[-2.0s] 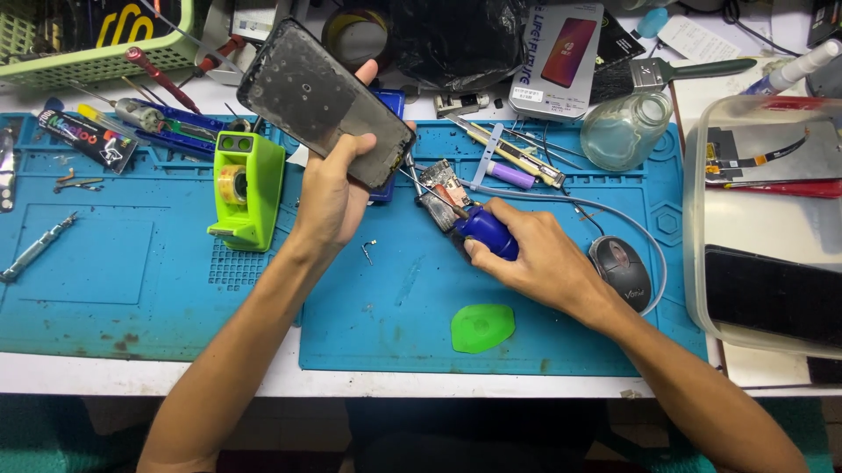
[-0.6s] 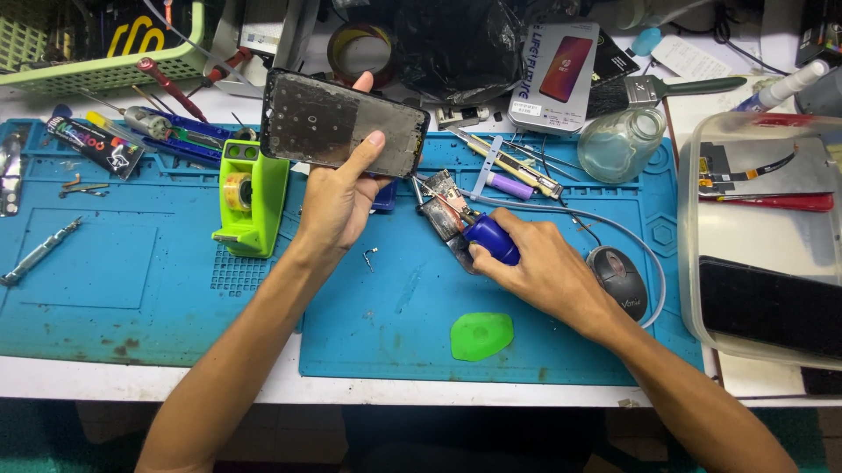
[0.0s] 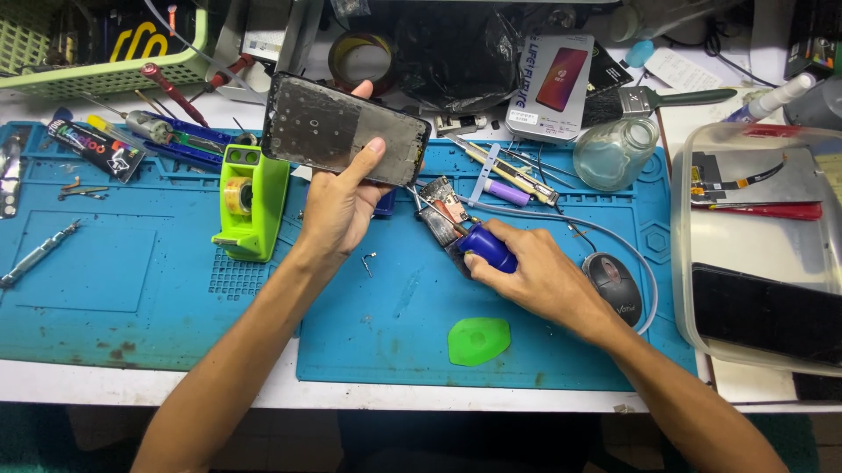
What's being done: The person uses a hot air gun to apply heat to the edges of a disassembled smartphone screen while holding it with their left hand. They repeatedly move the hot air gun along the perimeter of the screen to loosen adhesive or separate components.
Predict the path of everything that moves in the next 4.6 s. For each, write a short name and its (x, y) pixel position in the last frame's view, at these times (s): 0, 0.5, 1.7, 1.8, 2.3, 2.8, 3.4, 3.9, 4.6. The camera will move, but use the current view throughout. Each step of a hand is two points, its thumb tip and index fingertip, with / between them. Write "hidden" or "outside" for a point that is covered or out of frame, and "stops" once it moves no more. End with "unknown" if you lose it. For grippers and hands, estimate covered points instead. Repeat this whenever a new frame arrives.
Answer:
gray smartphone frame: (346, 130) (378, 147) (399, 216) (388, 206) (359, 196) (360, 200) stops
blue corded tool with metal rod tip: (489, 250) (493, 245) (500, 235) (498, 236) (495, 240) (495, 241) (494, 244) stops
left hand: (386, 128)/(369, 98) (392, 142)/(390, 114) (395, 147)/(448, 198) (376, 132)/(438, 192) (364, 124)/(409, 173) (379, 132)/(413, 174) (380, 132)/(416, 172) stops
right hand: (467, 261)/(476, 250) (477, 255)/(463, 238) (481, 243)/(482, 233) (477, 244)/(482, 238) (475, 247)/(486, 237) (474, 249)/(483, 237) (473, 255)/(479, 240) (475, 252)/(480, 238) (468, 259)/(475, 243)

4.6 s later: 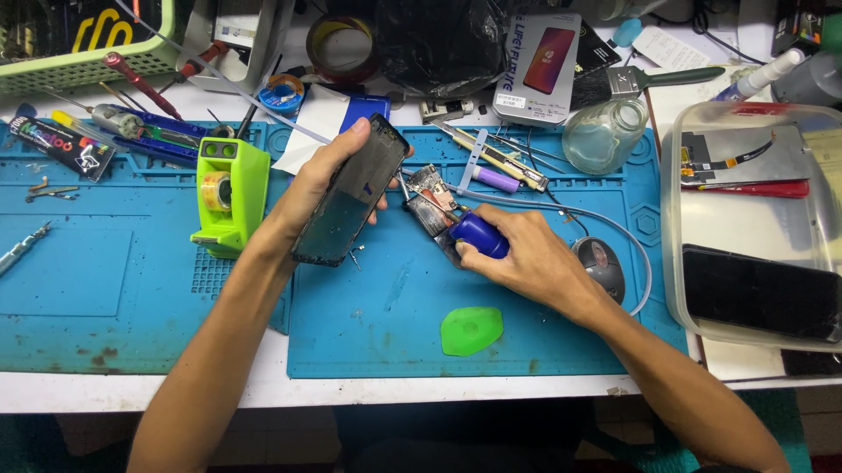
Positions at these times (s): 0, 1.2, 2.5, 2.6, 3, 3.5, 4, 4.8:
left hand: (367, 117)/(405, 166) (353, 113)/(399, 163) (356, 113)/(405, 153) (355, 113)/(404, 154) (356, 114)/(405, 153) (355, 112)/(405, 151) (357, 110)/(406, 146) (352, 101)/(403, 139)
right hand: (458, 249)/(465, 232) (458, 252)/(464, 234) (456, 255)/(463, 235) (457, 256)/(463, 236) (457, 258)/(462, 236) (456, 259)/(462, 238) (457, 262)/(461, 239) (454, 268)/(462, 250)

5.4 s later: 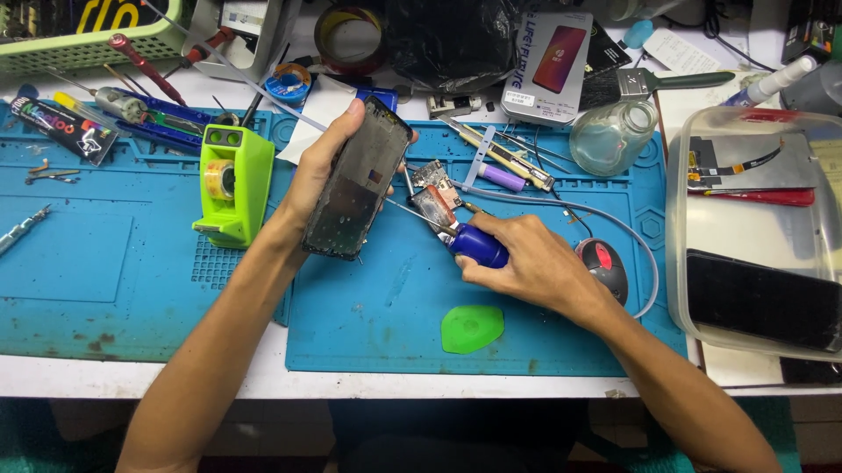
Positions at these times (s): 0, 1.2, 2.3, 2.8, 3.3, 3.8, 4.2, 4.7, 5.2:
gray smartphone frame: (357, 179) (360, 177) (358, 156) (367, 146) (371, 149) (368, 146) stops
left hand: (360, 99)/(409, 144) (360, 100)/(409, 144) (339, 99)/(384, 126) (357, 100)/(397, 138) (363, 97)/(405, 143) (357, 99)/(403, 137) (351, 90)/(398, 133) stops

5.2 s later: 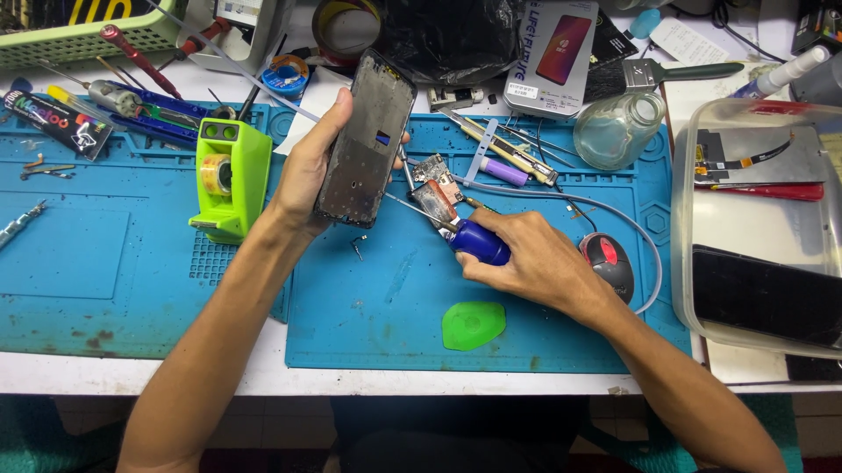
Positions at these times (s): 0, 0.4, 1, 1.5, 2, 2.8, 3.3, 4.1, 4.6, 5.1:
gray smartphone frame: (366, 138) (365, 140) (363, 136) (362, 136) (368, 140) (429, 226) (431, 257) stops
blue corded tool with metal rod tip: (482, 243) (481, 243) (480, 245) (481, 245) (484, 237) (496, 241) (490, 244) (483, 249) (475, 263) (484, 255)
left hand: (351, 85)/(403, 131) (344, 93)/(402, 105) (343, 89)/(399, 100) (341, 89)/(398, 100) (350, 96)/(404, 108) (433, 186)/(458, 200) (411, 152)/(412, 149) (396, 136)/(393, 141) (383, 124)/(369, 126) (402, 131)/(402, 138)
right hand: (455, 260)/(465, 241) (457, 261)/(466, 244) (458, 263)/(464, 245) (459, 263)/(468, 245) (460, 254)/(467, 236) (475, 244)/(455, 232) (467, 241)/(448, 231) (453, 239)/(444, 246) (443, 266)/(439, 268) (454, 259)/(447, 256)

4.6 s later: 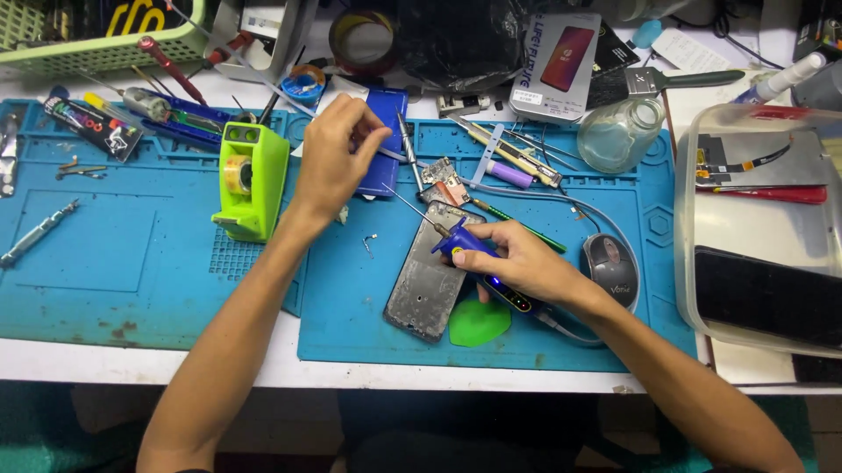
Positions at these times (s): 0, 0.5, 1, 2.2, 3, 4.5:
gray smartphone frame: (433, 272) (433, 272) (449, 196) (389, 132) (390, 132) (381, 115)
blue corded tool with metal rod tip: (479, 258) (487, 250) (510, 222) (493, 224) (491, 231) (487, 239)
left hand: (392, 127)/(379, 129) (410, 133)/(410, 140) (427, 151)/(480, 182) (367, 132)/(408, 104) (366, 130)/(405, 100) (355, 120)/(400, 107)
right hand: (448, 260)/(444, 263) (459, 253)/(452, 251) (494, 217)/(476, 205) (471, 231)/(475, 234) (471, 247)/(473, 240) (465, 255)/(469, 245)

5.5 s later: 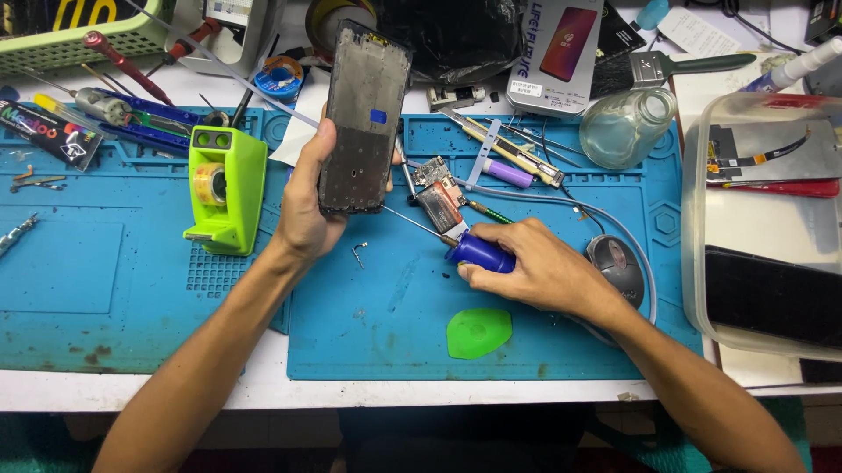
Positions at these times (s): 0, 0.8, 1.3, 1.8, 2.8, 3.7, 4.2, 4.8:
blue corded tool with metal rod tip: (485, 255) (485, 254) (484, 255) (483, 258) (479, 266) (475, 266) (467, 269) (476, 258)
left hand: (328, 122)/(389, 119) (337, 139)/(378, 103) (328, 127)/(385, 109) (319, 125)/(384, 124) (313, 123)/(385, 124) (312, 132)/(372, 112) (318, 138)/(351, 101) (362, 147)/(348, 95)
right hand: (463, 271)/(465, 260) (460, 268)/(464, 260) (463, 274)/(467, 261) (464, 274)/(467, 262) (456, 281)/(460, 271) (451, 283)/(456, 274) (443, 288)/(450, 278) (452, 271)/(463, 263)

